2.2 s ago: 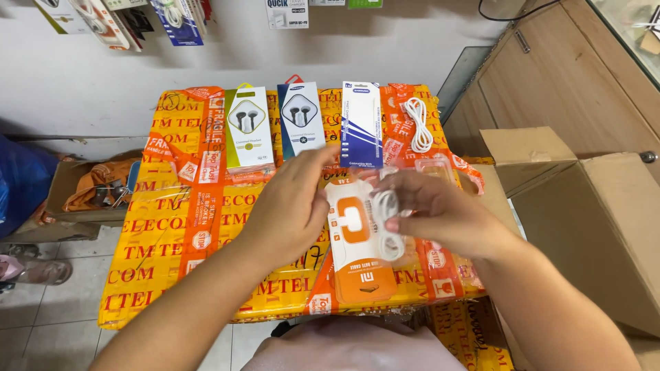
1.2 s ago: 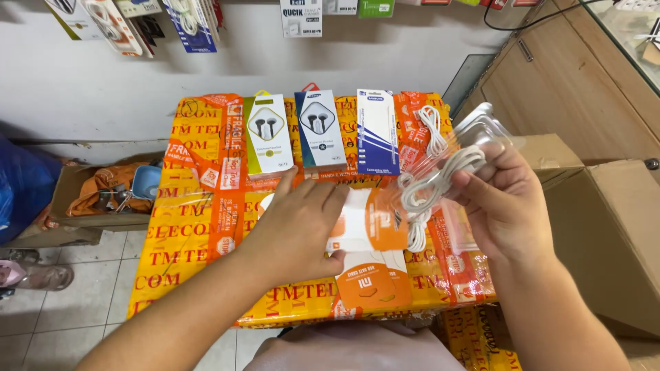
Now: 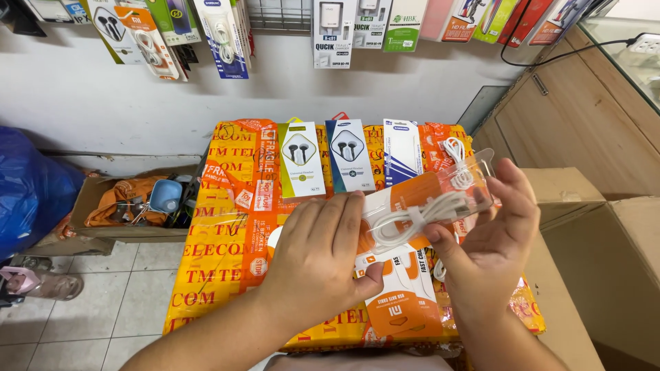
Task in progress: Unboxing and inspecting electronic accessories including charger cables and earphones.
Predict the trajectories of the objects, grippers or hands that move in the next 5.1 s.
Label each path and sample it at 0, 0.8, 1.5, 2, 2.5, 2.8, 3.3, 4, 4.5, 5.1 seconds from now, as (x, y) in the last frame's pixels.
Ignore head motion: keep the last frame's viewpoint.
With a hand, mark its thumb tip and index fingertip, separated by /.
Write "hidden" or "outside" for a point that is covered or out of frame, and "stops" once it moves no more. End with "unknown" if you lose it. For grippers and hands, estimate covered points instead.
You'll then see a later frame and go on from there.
orange and white Mi backing card: (371, 218) (354, 213) (274, 259) (258, 249) stops
orange and white Mi backing card: (398, 281) (398, 281) (398, 281) (406, 268) (449, 275) (490, 219) (509, 242) (453, 265) (440, 276) (432, 282)
clear blister holding a coiled white cable: (423, 211) (359, 221) (274, 257) (256, 246) stops
coiled white cable: (436, 227) (436, 227) (436, 227) (436, 227) (455, 200) (511, 183) (469, 228) (431, 269) (424, 277) (420, 279)
clear plastic blister tray: (499, 259) (499, 259) (499, 259) (499, 259) (499, 259) (499, 259) (482, 246) (466, 233) (473, 238) (435, 162)
clear plastic blister tray: hidden hidden hidden hidden hidden hidden hidden (500, 230) (501, 238) (451, 162)
clear plastic blister tray: hidden hidden hidden hidden hidden hidden hidden (498, 230) (499, 238) (451, 162)
left hand: (378, 266)/(356, 196) (358, 255)/(339, 190) (259, 276)/(299, 234) (359, 266)/(412, 257) (372, 302)/(423, 262) (422, 259)/(440, 182) (439, 269)/(466, 204) (407, 305)/(433, 254) (397, 310)/(424, 263) (391, 315)/(419, 264)
right hand: (434, 231)/(511, 182) (391, 248)/(388, 218) (454, 217)/(440, 203) (449, 220)/(423, 216) (470, 203)/(460, 188) (536, 180)/(544, 154) (476, 243)/(479, 222) (480, 228)/(485, 222) (481, 225)/(493, 221) (440, 160)/(448, 147)

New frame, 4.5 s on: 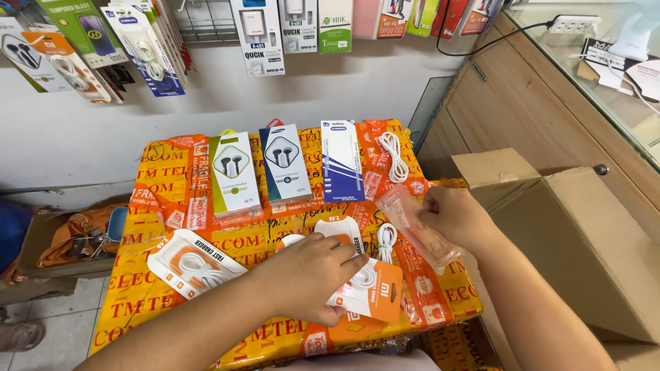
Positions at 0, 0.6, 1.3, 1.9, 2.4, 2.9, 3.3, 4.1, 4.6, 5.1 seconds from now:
orange and white Mi backing card: (345, 276) (340, 282) (294, 253) (299, 253) (282, 260) (287, 256) (289, 254) (287, 257) (291, 258) (294, 253)
coiled white cable: (359, 275) (353, 278) (307, 248) (310, 252) (297, 262) (320, 258) (380, 261) (383, 263) (374, 264) (372, 257)
clear plastic blister tray: (418, 229) (373, 159) (421, 232) (384, 259) (385, 260) (385, 261) (386, 262) (386, 265) (377, 265) (372, 258)
clear plastic blister tray: (418, 229) (373, 159) (352, 159) stops
clear plastic blister tray: (418, 229) (373, 159) (372, 168) stops
left hand: (335, 313)/(359, 261) (328, 318)/(353, 263) (288, 290)/(305, 234) (294, 290)/(309, 222) (288, 294)/(295, 218) (292, 300)/(305, 228) (283, 291)/(283, 224) (282, 294)/(283, 226) (287, 297)/(283, 229) (294, 293)/(289, 226)
right hand: (422, 215)/(433, 210) (378, 156)/(385, 142) (439, 264)/(439, 241) (375, 299)/(380, 242) (303, 288)/(304, 247) (315, 274)/(321, 242) (376, 285)/(377, 241) (384, 284)/(378, 247) (373, 288)/(368, 247) (355, 283)/(352, 228)

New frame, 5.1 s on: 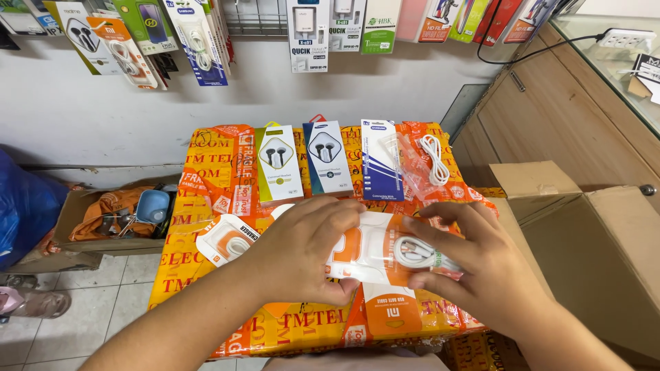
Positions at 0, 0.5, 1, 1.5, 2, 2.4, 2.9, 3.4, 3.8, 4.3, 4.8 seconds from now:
orange and white Mi backing card: (353, 244) (358, 237) (352, 240) (352, 251) (324, 223) (312, 165) (284, 163) (283, 172) stops
orange and white Mi backing card: (390, 286) (390, 286) (390, 286) (390, 286) (390, 286) (390, 286) (390, 286) (390, 286) (391, 273) (411, 267) (426, 267)
coiled white cable: (429, 255) (421, 244) (377, 239) (367, 256) (332, 232) (310, 164) (280, 157) (282, 168) stops
coiled white cable: (422, 253) (422, 253) (422, 253) (422, 253) (422, 253) (422, 253) (422, 253) (422, 253) (430, 252) (482, 220) (443, 143)
clear plastic blister tray: (429, 256) (415, 244) (379, 241) (369, 256) (330, 230) (310, 164) (281, 157) (282, 168) stops
left hand: (351, 283)/(356, 217) (353, 275)/(361, 212) (354, 277)/(354, 214) (355, 291)/(380, 230) (317, 266)/(342, 212) (273, 200)/(255, 144) (273, 229)/(270, 171) (306, 243)/(314, 190) (362, 250)/(413, 224) (365, 266)/(414, 234) (392, 282)/(400, 240)
right hand: (413, 279)/(411, 225) (467, 235)/(419, 221) (429, 250)/(420, 230) (398, 261)/(395, 245) (374, 227)/(364, 206) (343, 195)/(342, 184) (299, 190)/(303, 177) (391, 204)/(389, 196) (423, 244)/(439, 225) (483, 230)/(477, 208) (432, 156)/(437, 144)

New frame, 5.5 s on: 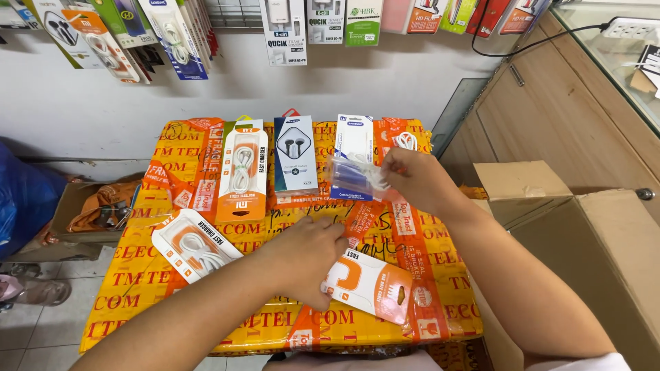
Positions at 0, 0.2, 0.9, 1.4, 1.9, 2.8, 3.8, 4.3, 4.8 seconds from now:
orange and white Mi backing card: (356, 279) (346, 273) (340, 274) (340, 274) (340, 274) (340, 274) (340, 274) (359, 277) (354, 283)
coiled white cable: (366, 173) (362, 188) (157, 293) (85, 337) (74, 343) (292, 307) (470, 219) (419, 280) (417, 287)
clear plastic blister tray: (363, 177) (365, 189) (239, 263) (205, 291) (202, 296) (328, 290) (451, 230) (431, 282) (428, 287)
left hand: (320, 299)/(336, 253) (318, 300)/(325, 247) (207, 261)/(203, 234) (142, 312)/(155, 254) (137, 326)/(147, 263) (328, 292)/(321, 216) (398, 169)/(374, 122) (330, 313)/(350, 228) (331, 314)/(349, 255)
right hand: (386, 176)/(389, 171) (391, 187)/(390, 191) (253, 292)/(252, 279) (216, 337)/(212, 326) (206, 326)/(204, 330) (338, 305)/(314, 244) (466, 225)/(454, 204) (423, 284)/(409, 261) (414, 283)/(404, 272)

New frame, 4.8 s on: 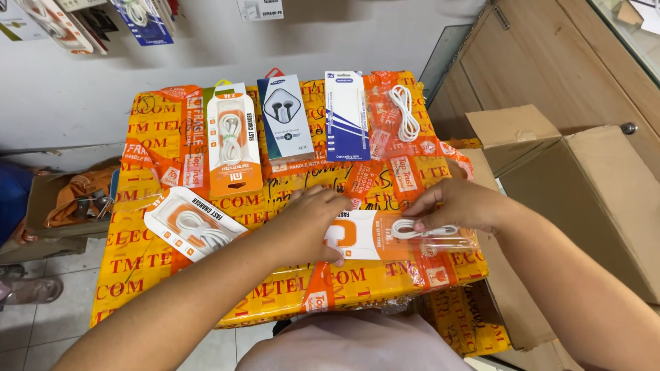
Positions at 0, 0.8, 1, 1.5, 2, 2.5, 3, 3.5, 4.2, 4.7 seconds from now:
orange and white Mi backing card: (358, 235) (350, 235) (349, 235) (349, 236) (346, 237) (330, 235) (330, 235) (328, 235) (330, 234) (349, 202)
coiled white cable: (424, 230) (411, 228) (399, 229) (395, 232) (391, 234) (346, 234) (347, 233) (342, 231) (330, 230) (343, 209)
clear plastic blister tray: (428, 234) (419, 232) (404, 233) (398, 234) (391, 235) (348, 236) (347, 234) (342, 232) (330, 231) (344, 208)
left hand: (338, 266)/(351, 208) (336, 263)/(346, 210) (335, 265)/(345, 209) (336, 264)/(344, 208) (337, 265)/(344, 210) (336, 265)/(341, 213) (335, 266)/(341, 212) (335, 269)/(343, 211) (311, 244)/(314, 222) (321, 221)/(317, 195)
right hand: (416, 230)/(405, 221) (403, 232)/(410, 224) (384, 236)/(394, 224) (402, 250)/(396, 220) (396, 246)/(379, 221) (349, 248)/(340, 224) (376, 241)/(361, 222) (362, 238)/(364, 223) (391, 228)/(388, 213) (408, 211)/(403, 179)

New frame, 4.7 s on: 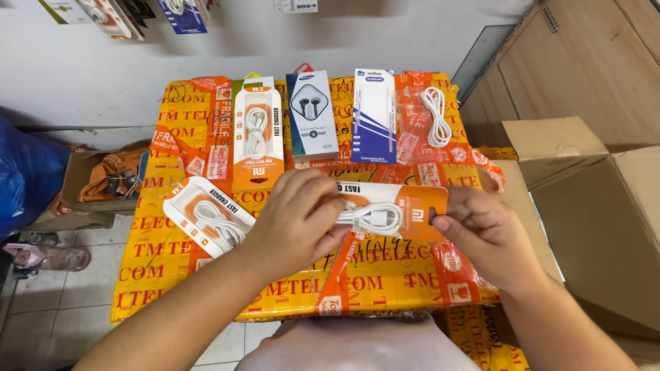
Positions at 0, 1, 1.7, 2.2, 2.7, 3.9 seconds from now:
orange and white Mi backing card: (373, 210) (358, 235) stops
coiled white cable: (365, 216) (360, 229) stops
coiled white cable: (436, 116) (436, 116) (455, 82) (461, 90) (480, 71) (540, 119)
blue and white Samsung backing card: (373, 116) (373, 116) (373, 116) (373, 116) (373, 116) (442, 108)
clear plastic blister tray: (366, 215) (360, 231) stops
clear plastic blister tray: (412, 124) (412, 124) (426, 80) (457, 87) (476, 74) (533, 121)
left hand: (344, 229)/(342, 202) (399, 192)/(383, 172) (421, 100)/(412, 101) (439, 98)/(448, 98) (451, 67)/(463, 70) (406, 142)/(451, 82)
right hand: (436, 226)/(433, 191) (448, 135)/(450, 133) (457, 86)/(471, 68) (463, 95)/(462, 85) (462, 103)/(467, 82) (541, 114)/(526, 98)

